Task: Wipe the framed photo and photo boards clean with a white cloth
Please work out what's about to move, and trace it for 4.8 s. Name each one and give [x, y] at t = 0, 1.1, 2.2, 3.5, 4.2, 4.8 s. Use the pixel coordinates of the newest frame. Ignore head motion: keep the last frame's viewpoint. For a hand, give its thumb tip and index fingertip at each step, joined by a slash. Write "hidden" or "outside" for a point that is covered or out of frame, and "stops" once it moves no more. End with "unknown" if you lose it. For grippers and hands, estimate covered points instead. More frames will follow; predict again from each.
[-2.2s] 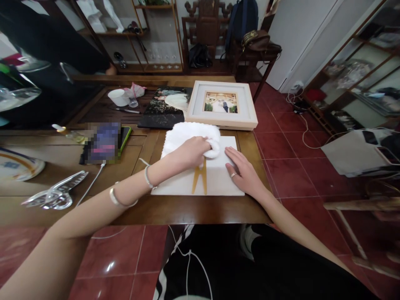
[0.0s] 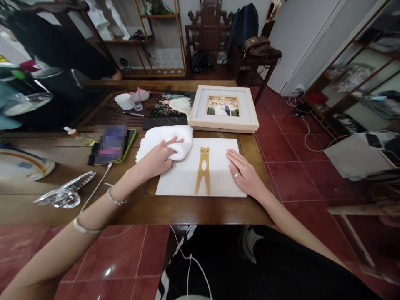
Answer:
white cloth: [164, 146] [176, 148] [184, 153] [198, 156] [199, 156] [207, 200]
left hand: [166, 160]/[179, 158] [178, 166]/[188, 168] [192, 170]/[203, 168] [210, 175]/[215, 173] [208, 173]/[214, 171] [229, 232]/[229, 219]

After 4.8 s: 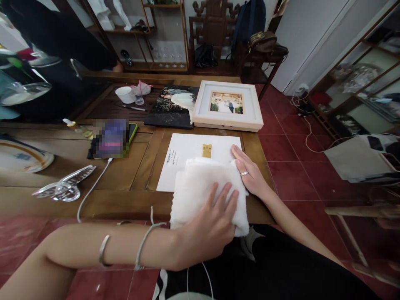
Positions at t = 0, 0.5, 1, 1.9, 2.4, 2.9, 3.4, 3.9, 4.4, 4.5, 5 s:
white cloth: [209, 197] [202, 155] [213, 140] [202, 149] [199, 196] [194, 150] [196, 200] [184, 141] [167, 187] [168, 184] [178, 146]
left hand: [230, 230]/[231, 217] [216, 161]/[220, 161] [216, 151]/[221, 157] [211, 163]/[219, 159] [214, 216]/[216, 208] [199, 170]/[213, 166] [205, 229]/[209, 226] [190, 152]/[198, 155] [163, 214]/[171, 224] [162, 211]/[172, 220] [179, 163]/[188, 167]

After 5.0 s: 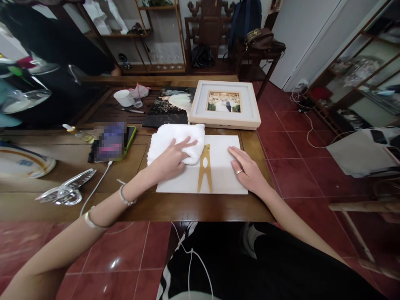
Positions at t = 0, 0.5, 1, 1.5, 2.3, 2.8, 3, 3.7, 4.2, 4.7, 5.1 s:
white cloth: [176, 147] [180, 186] [187, 153] [190, 192] [207, 187] [207, 153] [215, 167] [205, 148] [201, 145] [199, 180] [199, 148]
left hand: [178, 163]/[187, 167] [182, 212]/[185, 221] [196, 169]/[205, 169] [201, 220]/[207, 215] [227, 207]/[226, 200] [222, 172]/[225, 168] [233, 182]/[235, 175] [218, 156]/[219, 158] [211, 152]/[215, 155] [216, 200]/[218, 196] [208, 162]/[212, 160]
right hand: [232, 161]/[226, 148] [231, 161]/[225, 148] [231, 161]/[224, 150] [231, 161]/[225, 150] [235, 158]/[228, 147] [238, 155]/[231, 143] [239, 155]/[234, 141] [232, 163]/[226, 150] stops

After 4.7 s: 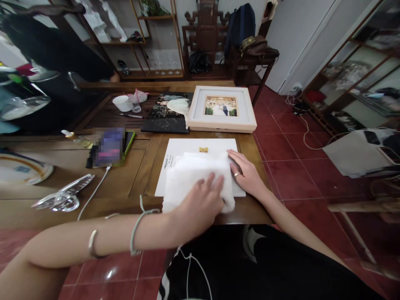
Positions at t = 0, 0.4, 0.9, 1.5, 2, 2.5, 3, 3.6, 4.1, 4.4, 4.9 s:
white cloth: [198, 183] [198, 151] [192, 190] [173, 167] [172, 159] [168, 175] [164, 154] [197, 149] [198, 179] [200, 151] [207, 203]
left hand: [214, 203]/[216, 199] [206, 165]/[211, 162] [203, 216]/[207, 212] [179, 188]/[185, 191] [175, 179]/[185, 183] [173, 196]/[180, 200] [174, 163]/[174, 168] [208, 160]/[212, 161] [213, 199]/[216, 194] [213, 165]/[215, 162] [229, 229]/[227, 218]

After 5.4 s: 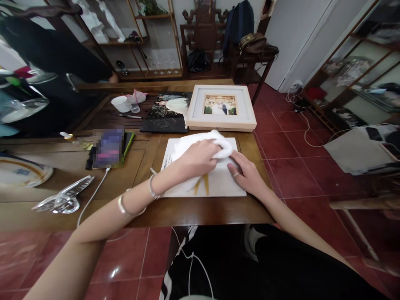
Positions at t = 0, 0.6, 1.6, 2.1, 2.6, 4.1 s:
white cloth: [199, 154] [191, 157] [193, 185] [162, 157] [165, 190] [170, 149]
left hand: [211, 157]/[217, 160] [202, 169]/[207, 171] [208, 205]/[210, 203] [169, 175]/[176, 176] [174, 215]/[172, 224] [173, 159]/[171, 165]

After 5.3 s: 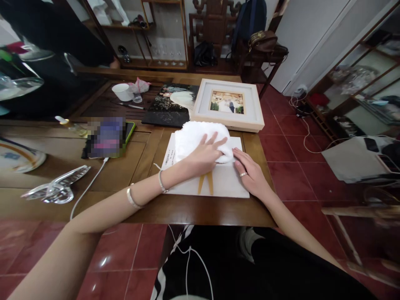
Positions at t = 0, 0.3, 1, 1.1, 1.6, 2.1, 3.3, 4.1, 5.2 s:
white cloth: [202, 143] [203, 175] [214, 142] [218, 142] [206, 176] [215, 166] [165, 188] [168, 186] [201, 187]
left hand: [209, 158]/[217, 158] [221, 196]/[222, 194] [227, 145]/[227, 149] [232, 143]/[232, 149] [220, 195]/[222, 189] [233, 185]/[234, 180] [163, 217]/[174, 222] [161, 208]/[180, 214] [213, 216]/[218, 210]
right hand: [235, 162]/[228, 151] [237, 160]/[230, 150] [238, 160]/[231, 150] [239, 159]/[231, 151] [239, 158]/[231, 151] [243, 156]/[237, 144] [235, 162]/[231, 147] stops

